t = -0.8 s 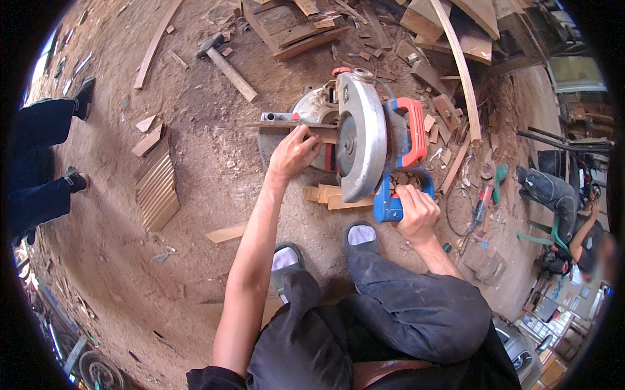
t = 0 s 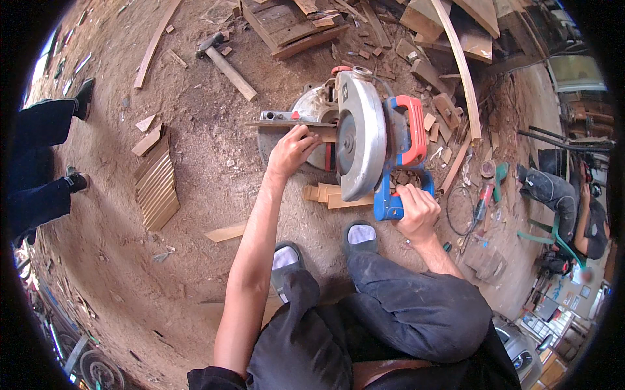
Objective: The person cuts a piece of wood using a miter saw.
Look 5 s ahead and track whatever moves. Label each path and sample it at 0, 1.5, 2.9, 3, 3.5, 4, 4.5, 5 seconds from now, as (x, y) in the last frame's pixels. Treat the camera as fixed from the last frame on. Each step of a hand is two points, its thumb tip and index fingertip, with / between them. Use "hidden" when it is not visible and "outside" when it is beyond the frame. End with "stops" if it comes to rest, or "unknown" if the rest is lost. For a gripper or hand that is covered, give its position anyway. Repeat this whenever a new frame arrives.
miter saw head with blue handle: (379, 144) (374, 151) (383, 143) (386, 132) (403, 116) stops
short light wood piece: (323, 135) (320, 136) (321, 138) (311, 145) (261, 155) (209, 157) (207, 168) (370, 240)
left hand: (318, 145)/(319, 137) (317, 145)/(314, 143) (317, 149)/(314, 143) (311, 155)/(307, 149) (260, 167)/(250, 160) (210, 166)/(196, 156) (208, 186)/(199, 168) (364, 251)/(363, 225)
right hand: (395, 200)/(400, 190) (391, 204)/(391, 194) (401, 198)/(400, 184) (405, 189)/(415, 165) (445, 178)/(446, 172) (379, 152)/(386, 138) (366, 205)/(371, 186) (379, 238)/(374, 232)

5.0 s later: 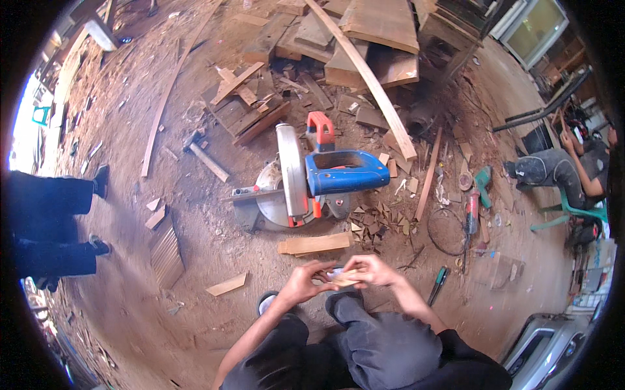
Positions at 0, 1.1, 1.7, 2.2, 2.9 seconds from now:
left hand: (336, 289)/(333, 267) (316, 248)/(317, 236) (316, 257)/(322, 235) (312, 262)/(312, 236) (271, 277)/(267, 269)
right hand: (351, 276)/(347, 272) (339, 250)/(334, 237) (338, 255)/(329, 238) (332, 252)/(323, 238) (323, 249)/(315, 242)

